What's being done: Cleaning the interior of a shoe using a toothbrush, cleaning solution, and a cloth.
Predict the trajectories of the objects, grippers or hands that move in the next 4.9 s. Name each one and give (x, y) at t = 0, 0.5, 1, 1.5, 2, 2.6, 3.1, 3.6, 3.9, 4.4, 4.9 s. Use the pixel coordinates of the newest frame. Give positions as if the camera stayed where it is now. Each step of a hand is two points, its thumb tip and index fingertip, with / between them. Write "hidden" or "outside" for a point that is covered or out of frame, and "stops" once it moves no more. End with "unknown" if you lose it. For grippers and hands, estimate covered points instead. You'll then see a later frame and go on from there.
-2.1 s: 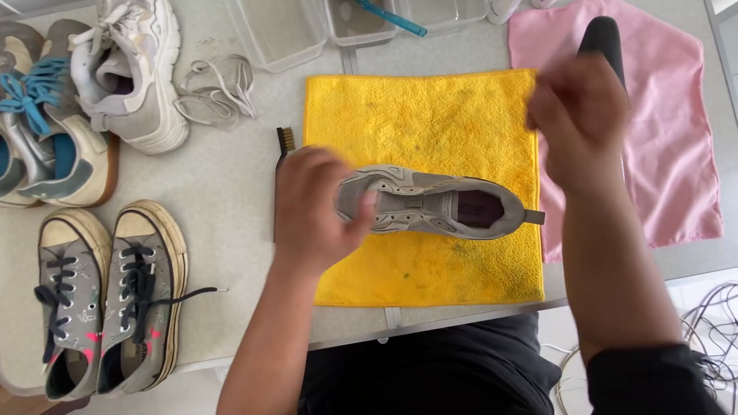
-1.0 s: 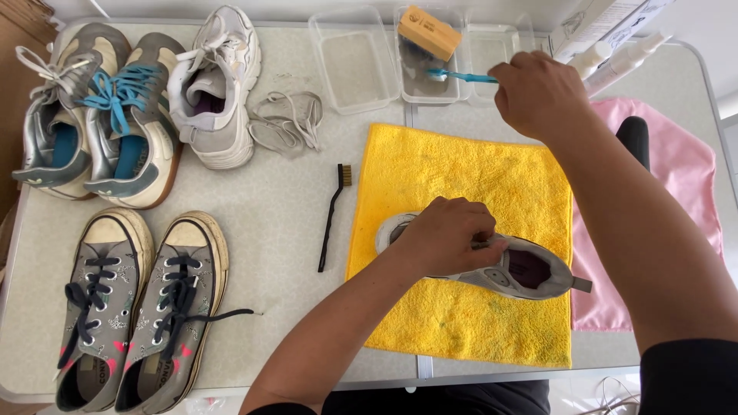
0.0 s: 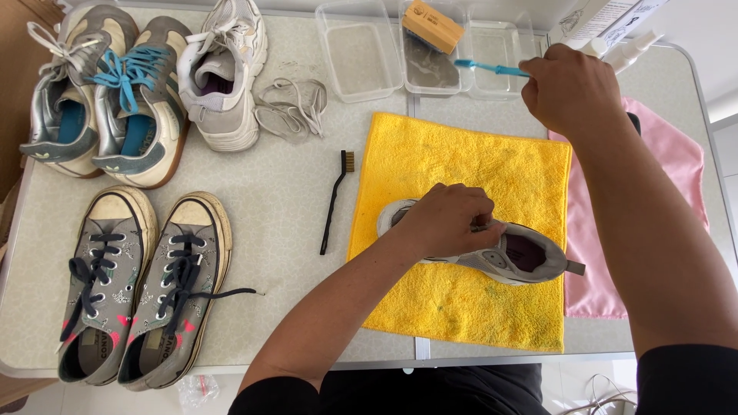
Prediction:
blue toothbrush: (507, 70) (481, 52) (380, 81) (396, 82) (424, 78) (442, 96) (590, 248) (587, 244) (569, 242) (573, 241) (557, 237)
left hand: (503, 231)/(475, 233) (502, 230)/(472, 234) (499, 231)/(471, 232) (501, 233)/(472, 233) (502, 234)/(475, 232) (500, 232)/(481, 234) (494, 208)/(492, 218) (487, 209)/(491, 213) (483, 210)/(494, 212) (473, 212)/(492, 204) (476, 211)/(495, 218)
right hand: (534, 79)/(523, 65) (513, 61)/(499, 52) (407, 78)/(402, 89) (436, 73)/(417, 82) (465, 74)/(448, 68) (482, 99)/(461, 90) (602, 248)/(603, 249) (600, 243)/(610, 250) (580, 240)/(588, 247) (589, 245)/(594, 248) (569, 237)/(580, 244)

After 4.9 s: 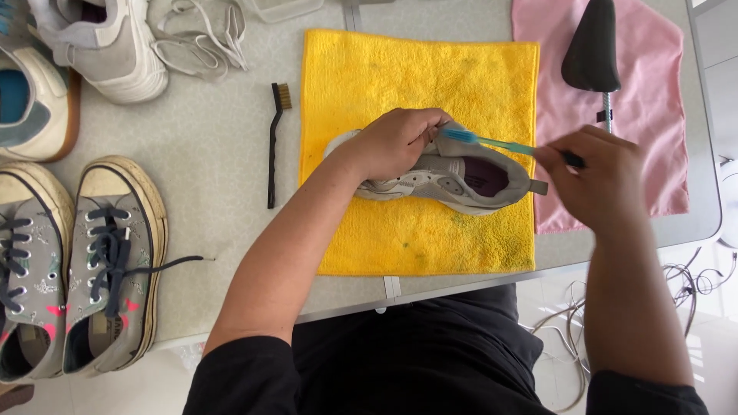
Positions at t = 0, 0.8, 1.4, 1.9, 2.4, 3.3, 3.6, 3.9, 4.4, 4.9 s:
blue toothbrush: (517, 148) (531, 156) (500, 147) (514, 150) (529, 150) (541, 158) (498, 136) (546, 165) (539, 158) (520, 159)
right hand: (535, 147)/(546, 154) (549, 155)/(568, 157) (522, 138)/(536, 144) (535, 144)/(552, 149) (548, 147)/(568, 153) (561, 160)/(574, 173) (523, 137)/(539, 149) (569, 164)/(584, 177) (558, 159)/(573, 169) (540, 158)/(557, 171)

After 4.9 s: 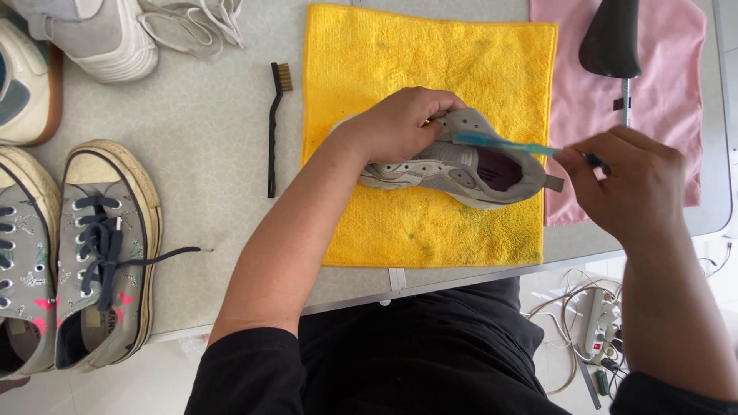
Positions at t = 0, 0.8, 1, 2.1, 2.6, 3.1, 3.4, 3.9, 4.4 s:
blue toothbrush: (534, 149) (554, 147) (579, 153) (567, 131) (582, 60) outside outside outside outside
left hand: (441, 125)/(467, 126) (459, 120)/(461, 127) (457, 117)/(459, 122) (459, 120)/(458, 126) (459, 120)/(462, 123) (460, 125)/(453, 135) (461, 126)/(453, 134) (461, 126)/(457, 133) (460, 124)/(450, 132)
right hand: (556, 148)/(573, 163) (573, 145)/(587, 153) (604, 148)/(617, 154) (594, 132)/(604, 138) (602, 91)/(615, 69) outside outside outside outside

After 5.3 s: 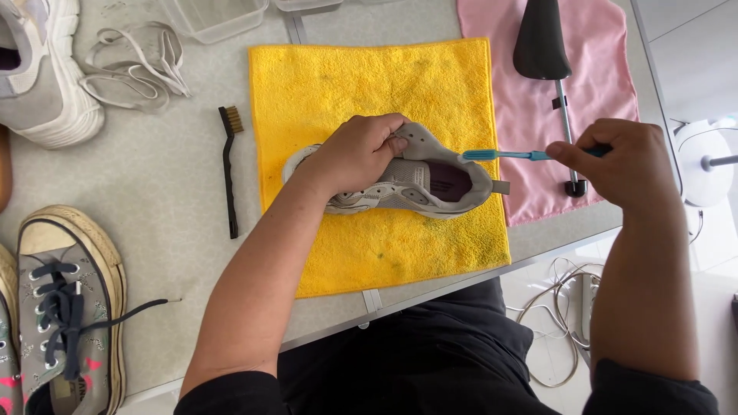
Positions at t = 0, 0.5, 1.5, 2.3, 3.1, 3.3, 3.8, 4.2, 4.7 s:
blue toothbrush: (536, 154) (529, 156) (537, 164) (549, 199) (510, 164) (556, 159) (550, 164) (552, 156) (571, 154)
right hand: (554, 152)/(578, 161) (546, 154)/(580, 161) (555, 160)/(591, 171) (564, 196)/(619, 230) (536, 170)/(537, 174) (575, 161)/(579, 160) (573, 163)/(578, 163) (574, 153)/(581, 155) (592, 151)/(599, 154)

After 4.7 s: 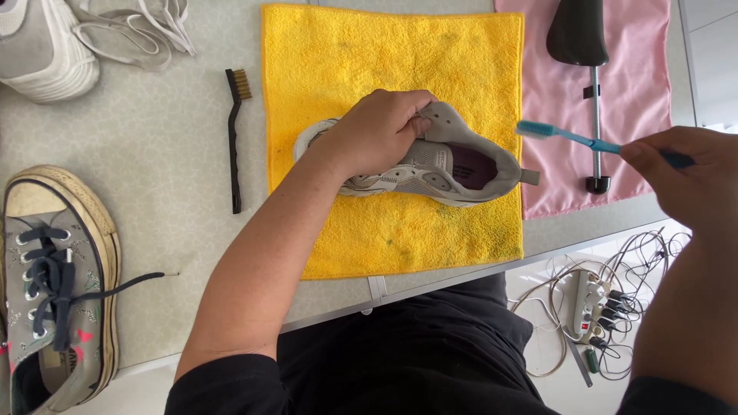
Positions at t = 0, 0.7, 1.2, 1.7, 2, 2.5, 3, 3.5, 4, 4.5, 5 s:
blue toothbrush: (602, 146) (568, 174) (557, 191) (559, 181) (597, 218) (556, 211) (568, 198) (602, 171) (566, 186) (545, 184) (566, 173)
right hand: (626, 145)/(632, 149) (587, 181)/(604, 177) (576, 201)/(579, 188) (576, 191)/(583, 178) (617, 226)/(618, 217) (568, 218)/(580, 210) (585, 194)/(595, 195) (619, 175)/(629, 179) (579, 188)/(581, 188) (560, 186)/(562, 179) (585, 176)/(592, 180)

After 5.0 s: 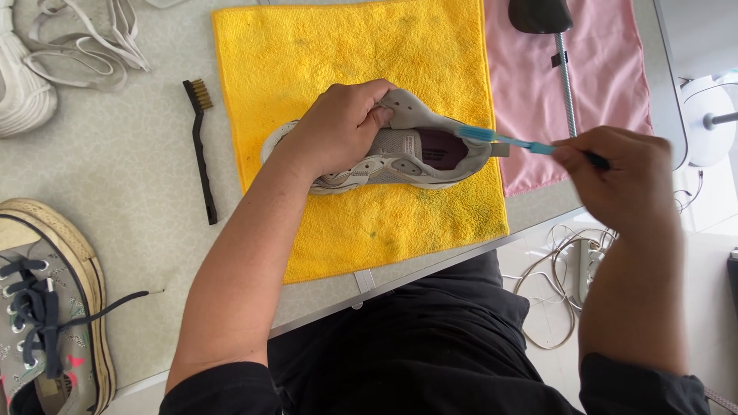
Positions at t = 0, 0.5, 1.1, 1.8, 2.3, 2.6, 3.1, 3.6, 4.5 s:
blue toothbrush: (536, 148) (546, 160) (527, 120) (520, 105) (506, 105) (494, 106) (489, 95) (492, 104) (514, 103)
right hand: (554, 149)/(562, 153) (561, 165)/(565, 155) (552, 116)/(561, 117) (543, 97)/(550, 97) (528, 94)/(537, 97) (510, 95)/(518, 101) (511, 92)/(514, 95) (514, 100)/(524, 110) (541, 97)/(535, 99)

